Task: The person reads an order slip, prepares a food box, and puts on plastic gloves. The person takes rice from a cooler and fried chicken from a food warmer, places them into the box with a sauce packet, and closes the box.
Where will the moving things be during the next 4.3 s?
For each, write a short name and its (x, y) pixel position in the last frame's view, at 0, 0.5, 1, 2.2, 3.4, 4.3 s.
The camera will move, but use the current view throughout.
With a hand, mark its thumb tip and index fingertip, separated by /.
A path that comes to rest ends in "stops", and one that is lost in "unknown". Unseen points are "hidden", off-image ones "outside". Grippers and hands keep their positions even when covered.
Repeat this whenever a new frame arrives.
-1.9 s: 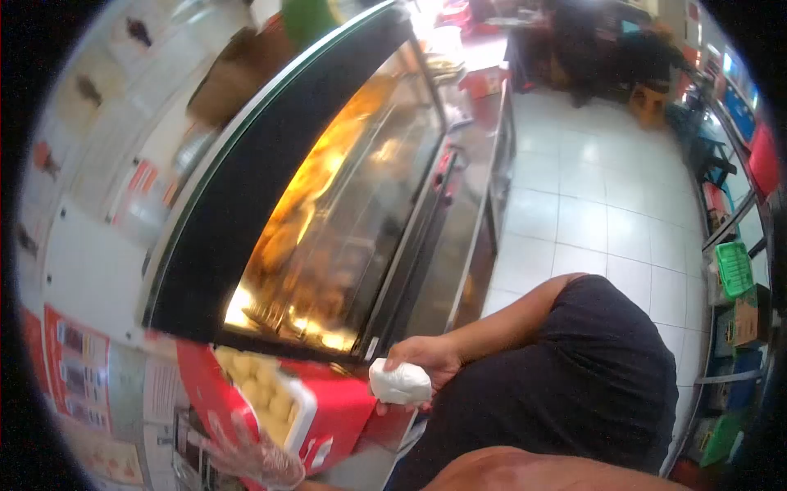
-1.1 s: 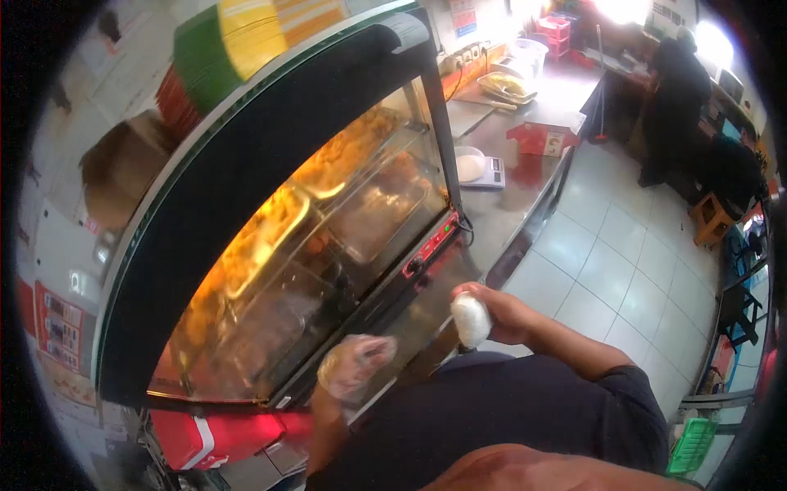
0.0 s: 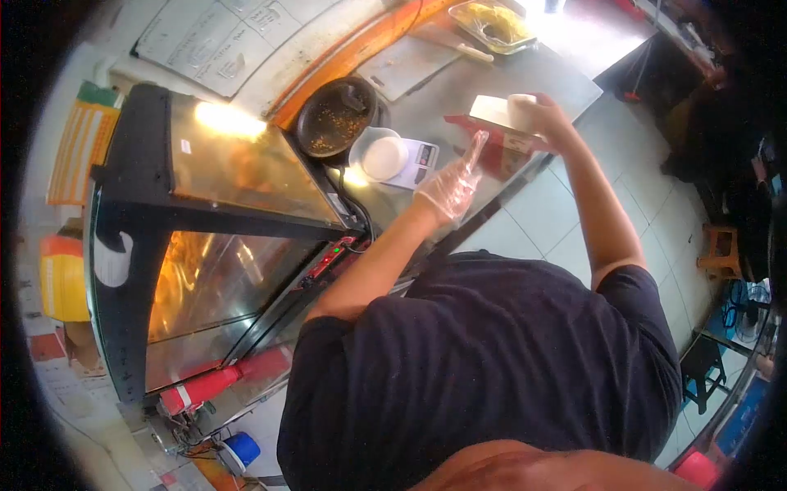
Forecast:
white wrapped rice portion: (521, 108) (498, 133) (491, 141) hidden hidden hidden
red and white paper food box: (498, 135) (494, 129) (485, 135) (461, 150) (350, 243) (350, 243)
left hand: (469, 175)/(481, 148) (475, 146)/(475, 134) (479, 157)/(477, 162) (441, 171)/(442, 157) (176, 373)/(171, 379) (204, 343)/(193, 355)
right hand: (517, 102)/(517, 99) (499, 119)/(493, 118) (488, 124)/(488, 126) (498, 107)/(500, 100) (199, 332)/(177, 322) (209, 355)/(190, 361)

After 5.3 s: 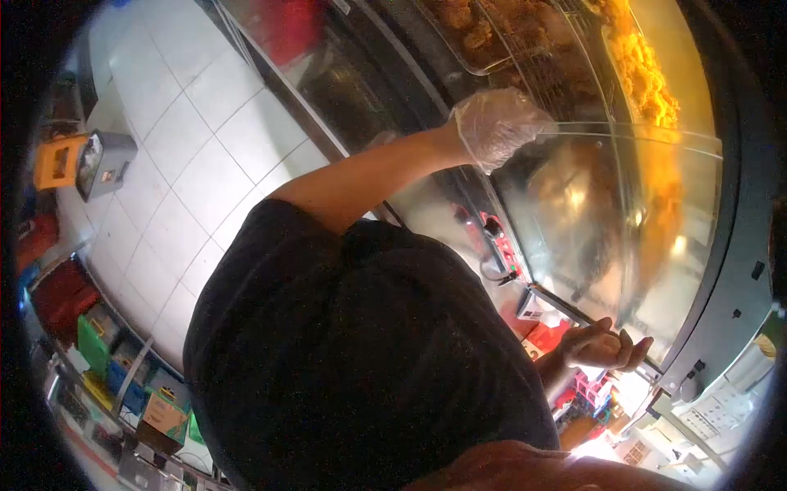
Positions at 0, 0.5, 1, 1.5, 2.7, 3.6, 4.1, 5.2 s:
left hand: (536, 134)/(543, 131) (560, 39)/(570, 16) (529, 35)/(529, 24) (526, 37)/(525, 27) (491, 33)/(521, 58) (578, 56)/(579, 44) (583, 86)/(592, 75) (474, 21)/(507, 38)
right hand: (614, 322)/(637, 349) (615, 331)/(631, 344) (615, 333)/(634, 350) (612, 330)/(633, 345) (592, 318)/(613, 320) (585, 314)/(603, 309) (570, 310)/(573, 307) (571, 297)/(574, 294)

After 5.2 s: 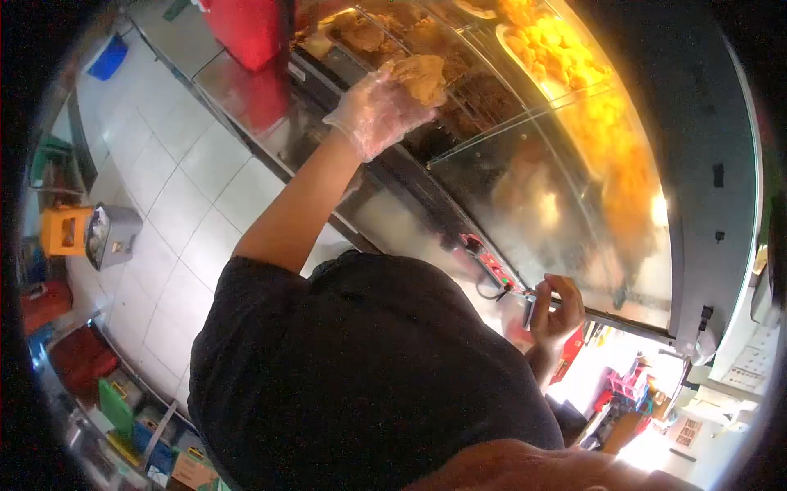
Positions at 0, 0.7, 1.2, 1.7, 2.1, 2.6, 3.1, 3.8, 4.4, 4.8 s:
sliding glass warmer door: (553, 178) (553, 178) (553, 174) (513, 135) (459, 81) (459, 81) (459, 81) (459, 81) hidden hidden
fried chicken piece: (421, 80) (398, 131) (302, 187) (289, 183) (289, 185) (293, 195) (513, 339) (583, 258) (575, 252) (575, 252)
left hand: (387, 65)/(421, 69) (373, 101)/(403, 109) (276, 166)/(305, 161) (260, 173)/(287, 162) (261, 175)/(284, 166) (274, 178)/(313, 171) (523, 328)/(515, 323) (589, 251)/(581, 249) (590, 286)/(588, 285) (533, 336)/(533, 323)
right hand: (546, 285)/(548, 281) (473, 167)/(471, 153) (453, 155)/(456, 152) (428, 131)/(425, 129) (310, 95)/(304, 72) (410, 239)/(404, 221) (511, 367)/(516, 359) (539, 424)/(540, 421) (603, 351)/(605, 345) (585, 266)/(591, 257)

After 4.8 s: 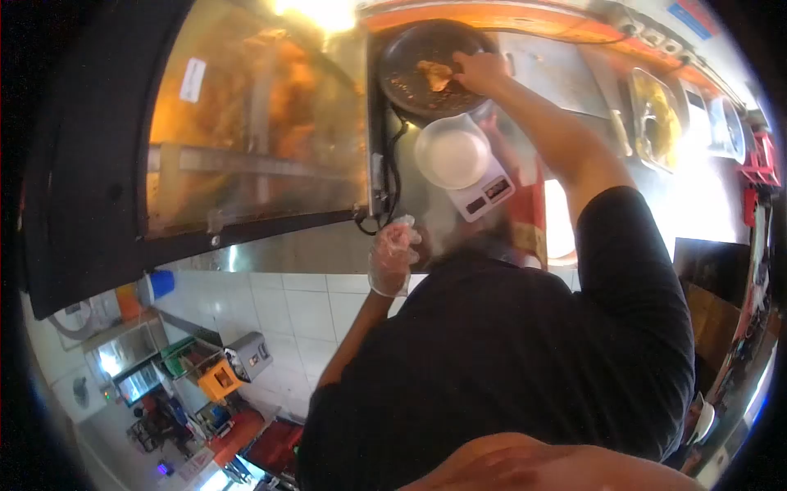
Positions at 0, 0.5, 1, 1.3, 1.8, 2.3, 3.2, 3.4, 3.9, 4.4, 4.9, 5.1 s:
fried chicken piece: (434, 75) (434, 75) (434, 75) (434, 75) (434, 75) (434, 75) (451, 83) (458, 85) (466, 77) (565, 210) (559, 209) (554, 204)
dark stone pestle: (465, 68) (477, 43) (437, 40) (432, 54) (435, 88) (440, 58) (473, 58) stops
left hand: (414, 241)/(405, 225) (369, 263)/(368, 256) (369, 262)/(362, 252) (375, 266)/(367, 255) (377, 262)/(368, 250) (402, 254)/(398, 235) (457, 67)/(440, 76) (466, 65)/(448, 69) (474, 49)/(479, 62) (601, 216)/(593, 212) (572, 203)/(574, 199) (564, 201)/(555, 201)
right hand: (457, 76)/(457, 56) (460, 42)/(470, 30) (425, 50)/(429, 35) (424, 59)/(428, 46) (413, 81)/(414, 64) (428, 61)/(432, 46) (616, 159)/(625, 144) (635, 221)/(646, 211) (613, 218)/(627, 210) stops

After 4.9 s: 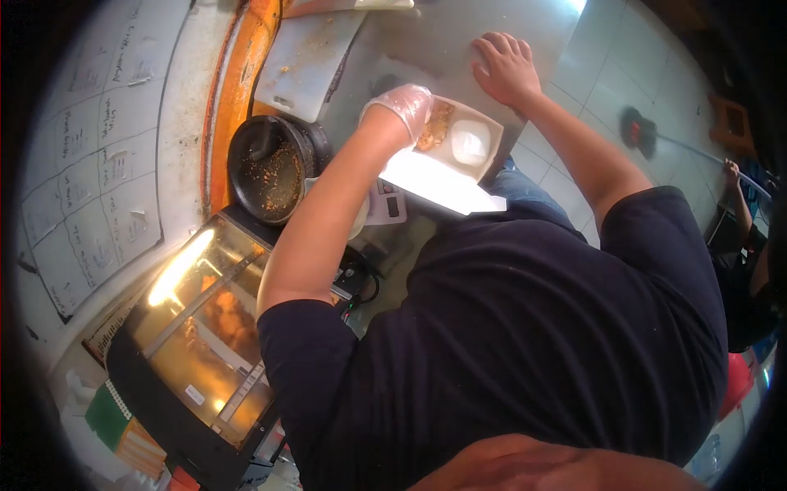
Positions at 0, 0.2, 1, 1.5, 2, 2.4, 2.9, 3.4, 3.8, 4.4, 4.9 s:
red and white paper food box: (450, 145) (450, 145) (450, 145) (450, 145) (450, 145) (450, 145) (450, 145) (450, 145) (450, 145) (433, 143) (436, 141)
white paper order slip: outside outside outside outside outside outside (307, 476) (330, 376) (463, 334) (532, 152) (529, 165)
left hand: (420, 119)/(424, 109) (418, 126)/(419, 130) (364, 247)/(361, 228) (461, 308)/(463, 309) (437, 323)/(443, 322) (443, 327)/(447, 328) (445, 342)/(449, 340) (425, 309)/(424, 306) (406, 314)/(415, 304) (427, 193)/(421, 195) (418, 193)/(410, 197)
right hand: (479, 62)/(479, 40) (479, 61)/(478, 40) (468, 68)/(471, 43) (473, 47)/(469, 35) (327, 375)/(290, 387) (285, 489)/outside (315, 476)/(302, 480) (343, 361)/(323, 361) (487, 310)/(455, 285) (504, 130)/(502, 121) (507, 139)/(504, 143)

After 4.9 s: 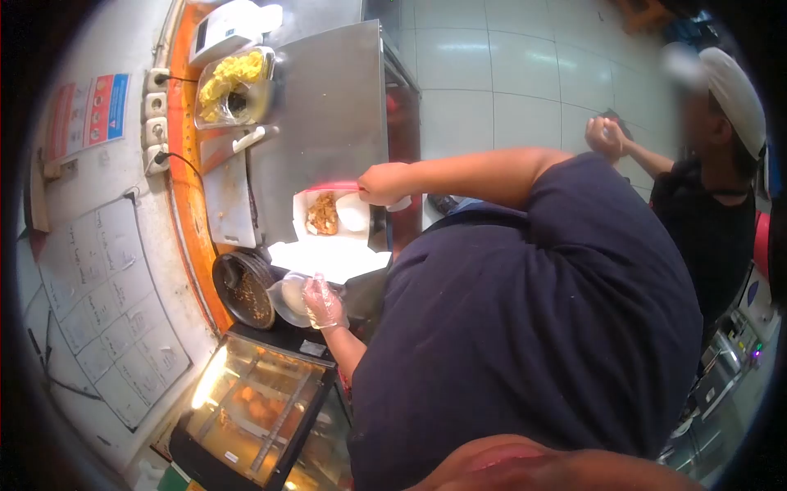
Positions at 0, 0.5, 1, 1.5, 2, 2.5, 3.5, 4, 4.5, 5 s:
white wrapped rice portion: (353, 214) (353, 214) (353, 214) (353, 214) (353, 214) (353, 214) (384, 192) (375, 129) outside outside
red and white paper food box: (334, 221) (343, 189) (345, 188) (343, 192) (338, 187) (347, 183) (349, 187) (343, 133) (351, 1) outside
fried chicken piece: (322, 214) (322, 214) (322, 214) (322, 214) (322, 214) (322, 214) (352, 176) (341, 120) outside outside
white paper order slip: (398, 203) (420, 220) (421, 225) (419, 228) (415, 229) (422, 220) (446, 204) (440, 130) outside outside
left hand: (317, 276)/(322, 279) (305, 246)/(312, 250) (303, 248)/(315, 252) (301, 247)/(317, 245) (298, 238)/(312, 237) (320, 254)/(311, 242) (360, 248)/(360, 244) (356, 230)/(360, 227) (323, 12)/(329, 12) outside
right hand: (365, 196)/(372, 197) (381, 200)/(387, 187) (382, 200)/(394, 199) (379, 206)/(390, 207) (380, 202)/(392, 201) (389, 199)/(390, 194) (419, 197)/(392, 184) (409, 118)/(385, 114) outside outside

